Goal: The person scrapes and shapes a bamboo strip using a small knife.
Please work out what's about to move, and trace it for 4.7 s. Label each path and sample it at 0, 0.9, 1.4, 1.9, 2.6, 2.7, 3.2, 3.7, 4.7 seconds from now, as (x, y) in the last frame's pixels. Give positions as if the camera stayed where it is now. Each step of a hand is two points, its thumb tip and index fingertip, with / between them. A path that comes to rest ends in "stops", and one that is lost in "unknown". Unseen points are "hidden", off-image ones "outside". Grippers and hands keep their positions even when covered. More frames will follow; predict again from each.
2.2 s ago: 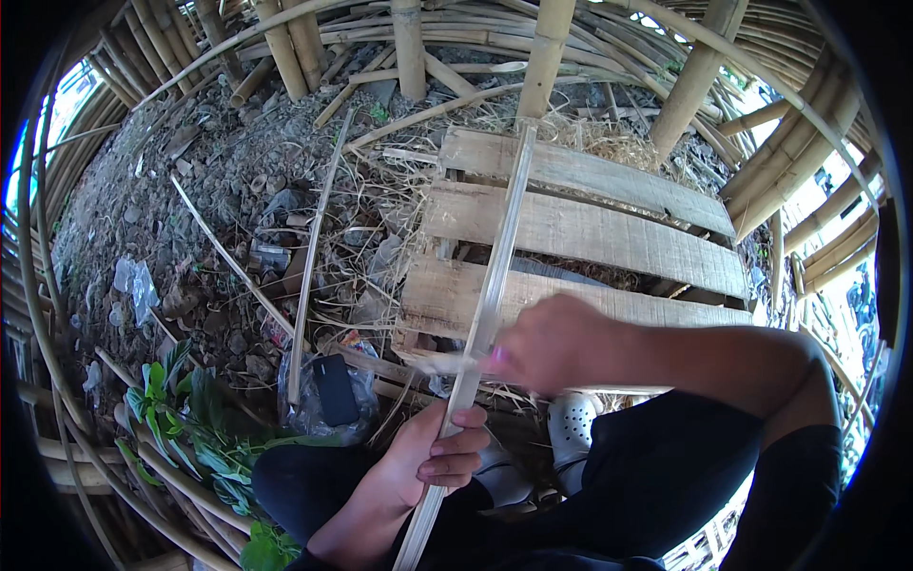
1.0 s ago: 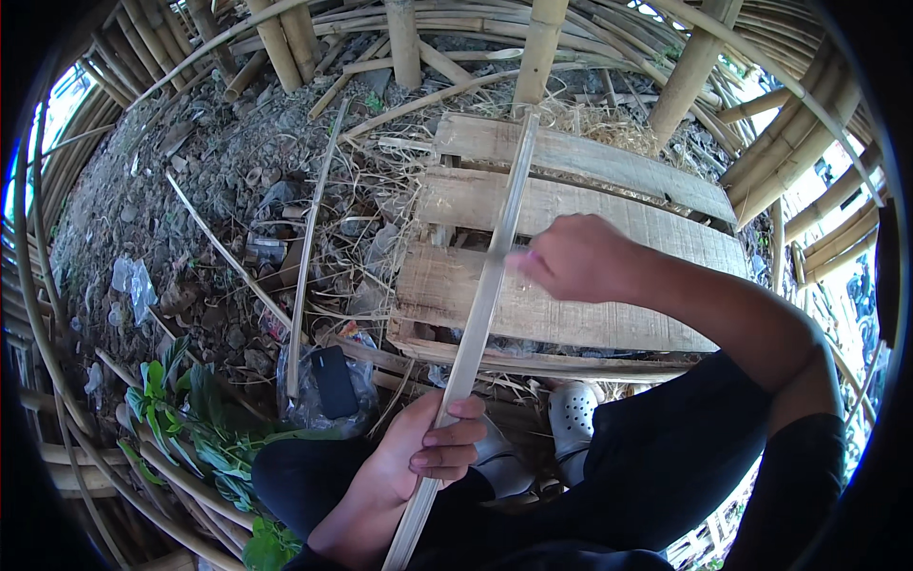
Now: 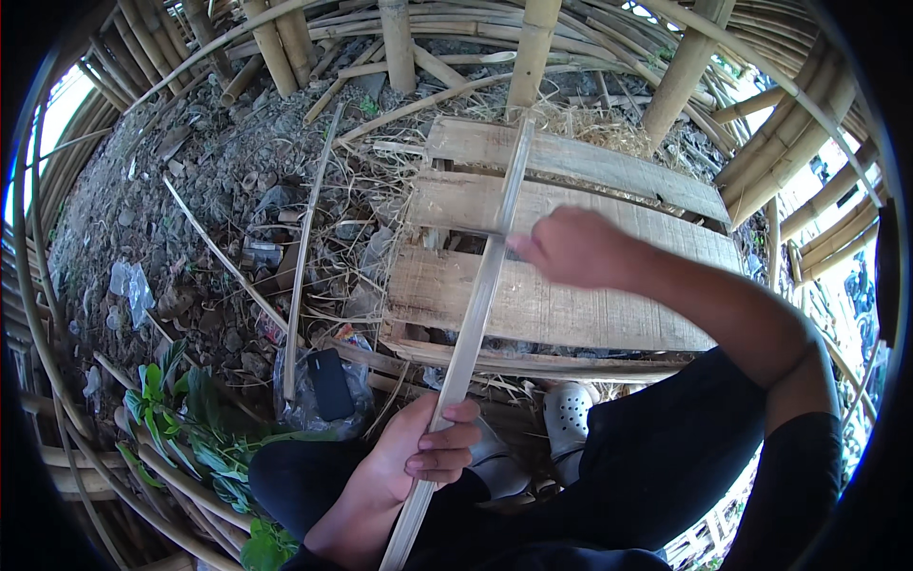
small knife with pink handle: (499, 237) (498, 271) (467, 351) (470, 322) (481, 315) (511, 241) (489, 294) (493, 295) (515, 244)
right hand: (510, 240)/(557, 269) (500, 271)/(545, 286) (474, 327)/(525, 337) (474, 331)/(528, 337) (488, 311)/(538, 316) (512, 247)/(562, 262) (496, 301)/(553, 303) (498, 301)/(545, 298) (519, 241)/(564, 251)

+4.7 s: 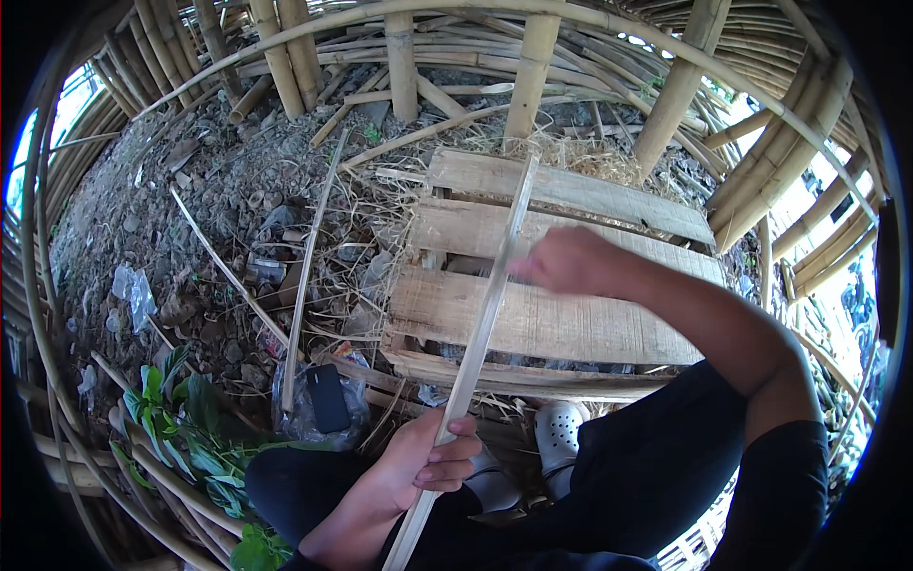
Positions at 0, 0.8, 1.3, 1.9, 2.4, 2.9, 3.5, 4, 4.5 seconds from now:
long flat bamboo strip: (476, 345) (481, 331) (464, 327) (460, 322) (400, 308) (410, 304) (410, 278) (429, 289) (422, 299)
small knife with pink handle: (511, 266) (486, 265) (504, 290) (476, 286) (481, 306) (559, 222) (489, 236) (525, 250) (506, 192)
left hand: (456, 415)/(454, 432) (456, 379)/(470, 415) (449, 377)/(452, 406) (448, 394)/(441, 416) (399, 381)/(395, 405) (406, 385)/(402, 406) (394, 391)/(399, 416) (411, 387)/(414, 407) (415, 385)/(414, 405)
right hand: (514, 263)/(557, 273) (484, 287)/(517, 293) (500, 272)/(532, 302) (494, 266)/(528, 289) (527, 316)/(483, 299) (571, 262)/(545, 225) (519, 276)/(504, 234) (562, 285)/(535, 240) (532, 226)/(508, 189)

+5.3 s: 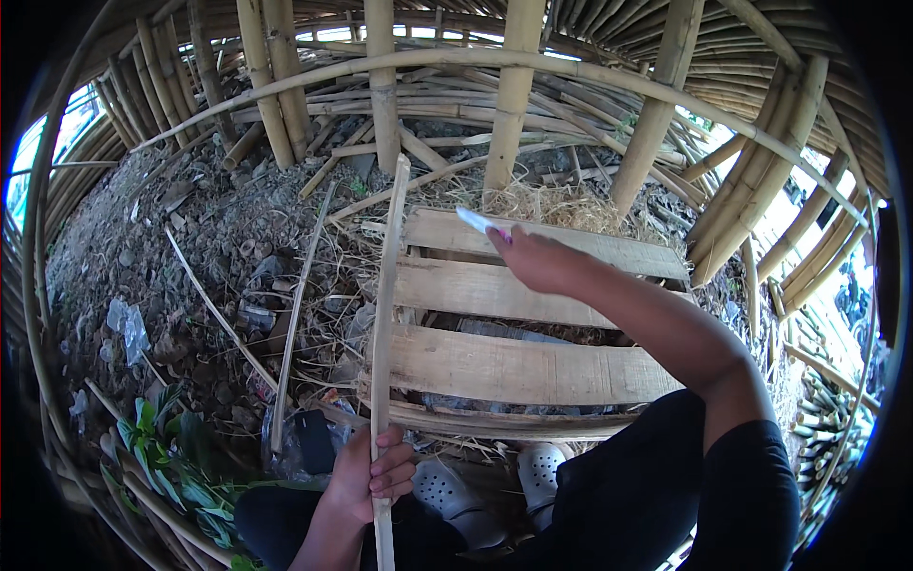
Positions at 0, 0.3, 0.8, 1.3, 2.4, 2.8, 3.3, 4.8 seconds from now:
long flat bamboo strip: (381, 354) (383, 356) (373, 357) (370, 357) (386, 363) (415, 370) (369, 358) (368, 363)
small knife with pink handle: (491, 230) (528, 252) (494, 354) (514, 346) (485, 294) (484, 283) (452, 303) (446, 282)
left hand: (381, 422)/(378, 444) (388, 423)/(383, 446) (374, 418)/(372, 440) (372, 420)/(369, 440) (386, 421)/(384, 443) (413, 432)/(409, 453) (370, 416)/(368, 441) (372, 416)/(367, 442)
right hand: (518, 260)/(501, 229) (555, 285)/(540, 252) (537, 388)/(501, 350) (554, 398)/(516, 357) (506, 315)/(504, 287) (485, 297)/(496, 305) (489, 338)/(471, 296) (461, 284)/(463, 288)

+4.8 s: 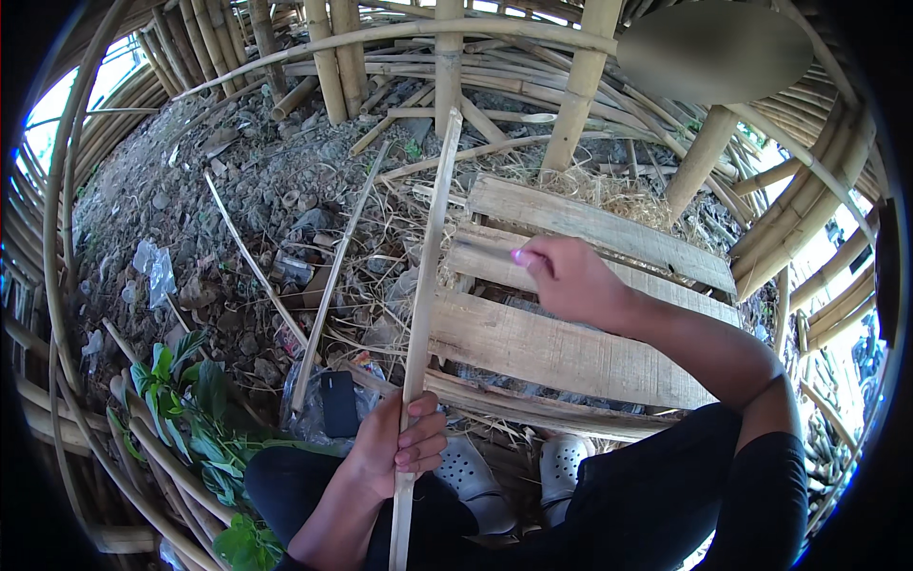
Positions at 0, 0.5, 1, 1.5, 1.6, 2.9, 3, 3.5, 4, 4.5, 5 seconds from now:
long flat bamboo strip: (419, 331) (476, 356) (479, 359) stops
small knife with pink handle: (511, 256) (472, 362) (480, 373) (482, 359) (482, 355) (488, 367) (503, 324) (507, 330) (509, 324) (524, 298) (531, 261)
left hand: (414, 387)/(409, 416) (460, 404)/(456, 434) (448, 397)/(464, 442) (451, 392)/(462, 436) (452, 395)/(463, 437) (452, 400)/(466, 446) stops
right hand: (527, 260)/(526, 265) (495, 375)/(503, 364) (507, 361)/(521, 348) (503, 360)/(515, 346) (505, 366)/(519, 352) (507, 375)/(524, 356) (517, 332)/(535, 320) (526, 324)/(540, 313) (529, 319)/(544, 307) (538, 301)/(554, 292) (528, 285)/(542, 286)

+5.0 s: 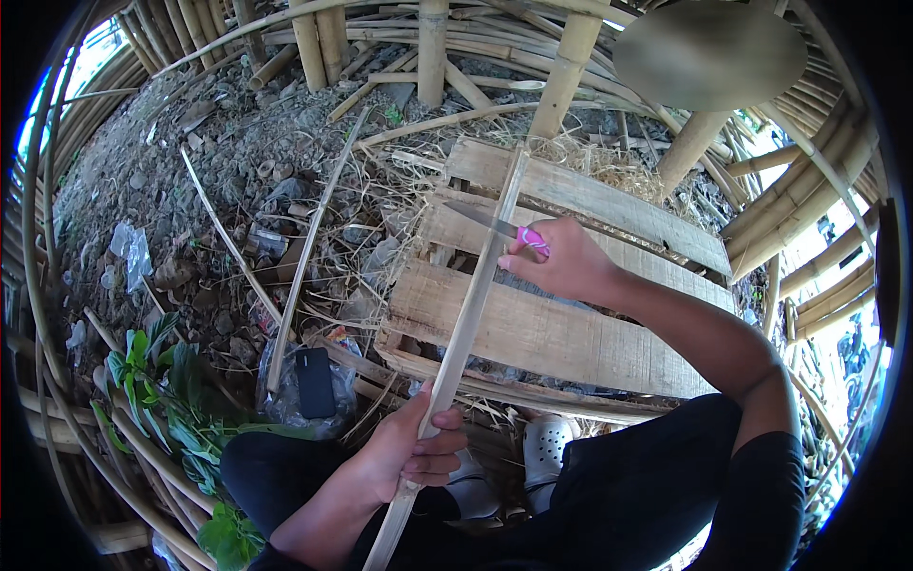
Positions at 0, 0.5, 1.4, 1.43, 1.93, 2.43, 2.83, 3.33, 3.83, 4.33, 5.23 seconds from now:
long flat bamboo strip: (461, 340) (463, 340) (466, 336) (465, 336) (485, 339) (488, 341) (491, 342) (477, 344) (467, 345) stops
small knife with pink handle: (514, 231) (516, 217) (522, 173) (525, 169) (497, 264) (491, 170) (496, 168) (490, 354) (464, 367) (463, 361) (458, 357)
right hand: (510, 258)/(526, 260) (518, 252)/(525, 253) (521, 218)/(513, 212) (522, 214)/(513, 209) (501, 296)/(482, 259) (538, 212)/(498, 176) (539, 211)/(500, 182) (503, 356)/(525, 350) (478, 377)/(509, 358) (476, 376)/(509, 355) (472, 384)/(502, 360)

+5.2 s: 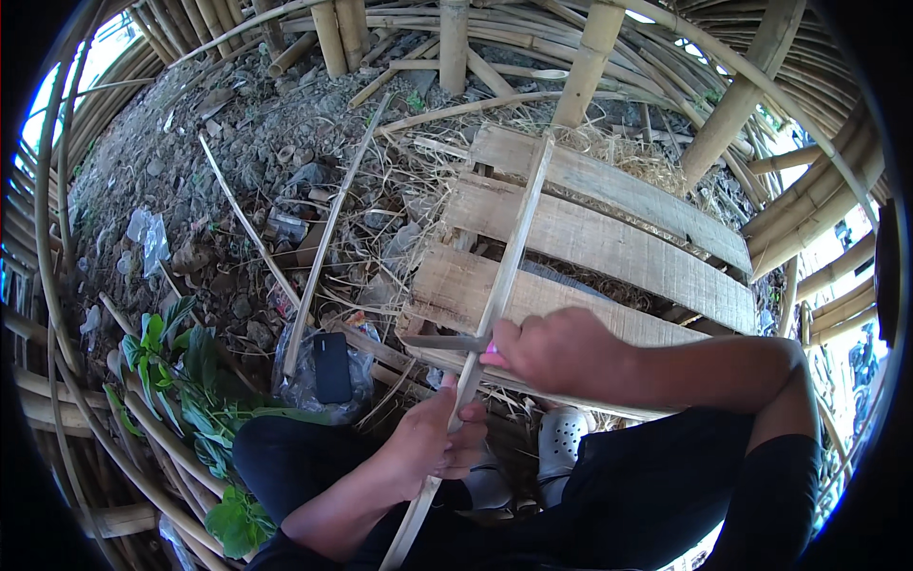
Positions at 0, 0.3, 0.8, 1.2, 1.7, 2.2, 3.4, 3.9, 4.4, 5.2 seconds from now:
long flat bamboo strip: (484, 335) (488, 336) (488, 338) (492, 339) (495, 343) hidden (495, 339) (430, 299) (441, 297) (487, 333)
small knife with pink handle: (479, 344) (478, 374) (487, 336) (486, 351) (506, 308) (507, 333) (505, 329) (598, 187) (545, 218) (486, 361)
right hand: (492, 372)/(524, 348) (493, 377)/(523, 352) (497, 344)/(526, 320) (501, 345)/(533, 326) (521, 307)/(548, 294) (521, 330)/(550, 313) (527, 309)/(551, 298) (609, 198)/(600, 184) (602, 213)/(555, 184) (499, 356)/(534, 342)

